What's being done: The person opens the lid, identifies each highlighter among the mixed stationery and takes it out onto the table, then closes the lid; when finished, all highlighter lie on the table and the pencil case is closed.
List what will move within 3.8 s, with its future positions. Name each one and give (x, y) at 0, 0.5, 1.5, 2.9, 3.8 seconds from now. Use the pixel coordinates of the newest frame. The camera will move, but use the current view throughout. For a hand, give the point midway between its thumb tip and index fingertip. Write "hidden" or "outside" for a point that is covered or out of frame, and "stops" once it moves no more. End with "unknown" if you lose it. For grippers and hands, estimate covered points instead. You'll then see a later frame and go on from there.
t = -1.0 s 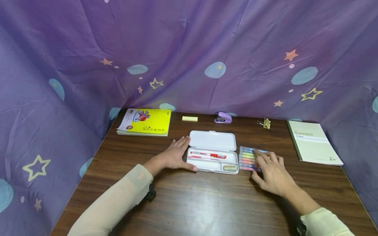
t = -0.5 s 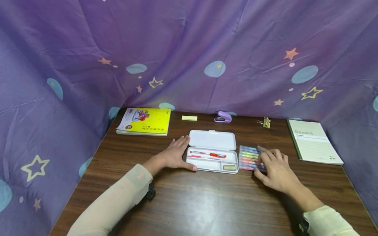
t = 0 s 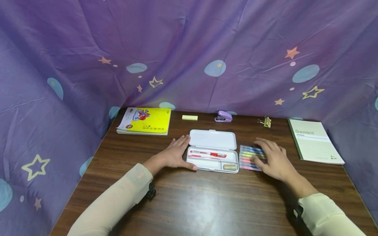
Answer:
right hand: (257, 149) (243, 133) (225, 144) (232, 138) (207, 158)

